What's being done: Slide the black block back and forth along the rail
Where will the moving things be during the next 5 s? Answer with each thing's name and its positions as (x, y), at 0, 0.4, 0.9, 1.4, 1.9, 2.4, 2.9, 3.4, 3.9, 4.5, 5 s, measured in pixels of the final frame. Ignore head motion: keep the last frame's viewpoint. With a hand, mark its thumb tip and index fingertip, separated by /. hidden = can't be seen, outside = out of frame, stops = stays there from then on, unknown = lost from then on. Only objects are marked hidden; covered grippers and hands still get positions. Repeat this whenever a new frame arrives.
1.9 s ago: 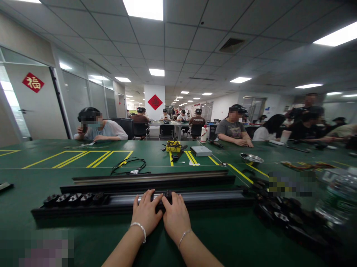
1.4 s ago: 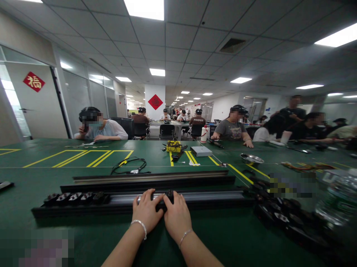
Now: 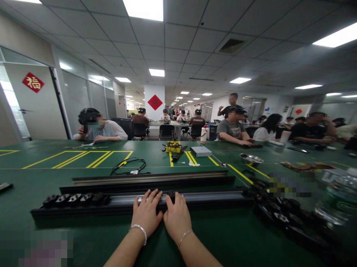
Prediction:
right hand: (168, 210)/(166, 196) (169, 210)/(167, 196) (169, 211)/(166, 196) (169, 208)/(166, 196) (170, 207)/(167, 196) (172, 208)/(168, 195) (173, 208)/(168, 195) (174, 199)/(177, 187) (175, 197)/(176, 193) (175, 197)/(177, 191) (177, 196)/(178, 191)

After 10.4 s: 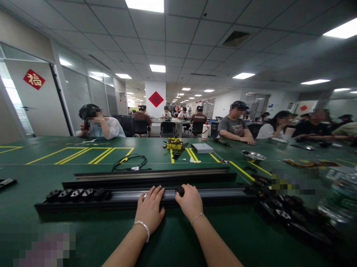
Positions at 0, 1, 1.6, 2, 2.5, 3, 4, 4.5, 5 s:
left hand: (160, 206)/(165, 189) (160, 207)/(164, 189) (160, 206)/(165, 189) (161, 206)/(165, 189) (160, 207)/(164, 189) (161, 207)/(165, 189) (182, 204)/(179, 189) stops

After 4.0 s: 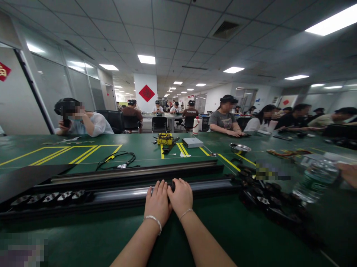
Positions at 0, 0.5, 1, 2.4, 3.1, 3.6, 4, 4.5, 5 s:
black slider block: (172, 185) (174, 185) (175, 185) (178, 185) (181, 185) stops
right hand: (171, 186)/(172, 180) (172, 186)/(175, 180) (173, 186)/(175, 181) (175, 186)/(177, 181) (178, 186)/(180, 179) (178, 186)/(180, 179) (178, 186)/(180, 181) (180, 186)/(181, 180) (182, 186)/(182, 181)

